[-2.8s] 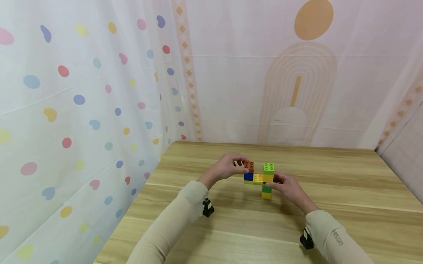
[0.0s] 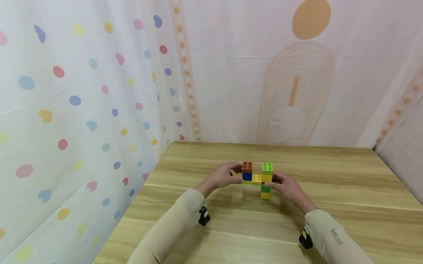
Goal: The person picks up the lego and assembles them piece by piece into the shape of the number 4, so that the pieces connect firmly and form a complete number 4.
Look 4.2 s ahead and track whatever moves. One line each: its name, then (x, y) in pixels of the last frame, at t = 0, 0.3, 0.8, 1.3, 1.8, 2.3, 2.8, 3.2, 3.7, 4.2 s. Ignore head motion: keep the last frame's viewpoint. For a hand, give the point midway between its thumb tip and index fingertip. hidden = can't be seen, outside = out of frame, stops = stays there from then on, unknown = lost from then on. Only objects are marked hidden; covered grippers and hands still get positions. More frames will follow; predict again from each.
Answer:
lime green lego brick: (268, 167) (268, 167) (268, 167) (266, 167) (265, 164) (265, 164) (263, 164) (261, 165) (260, 169) (259, 172)
left hand: (236, 173) (232, 171) (234, 174) (234, 173) (233, 169) (233, 171) (232, 172) (231, 173) (232, 178) (233, 182)

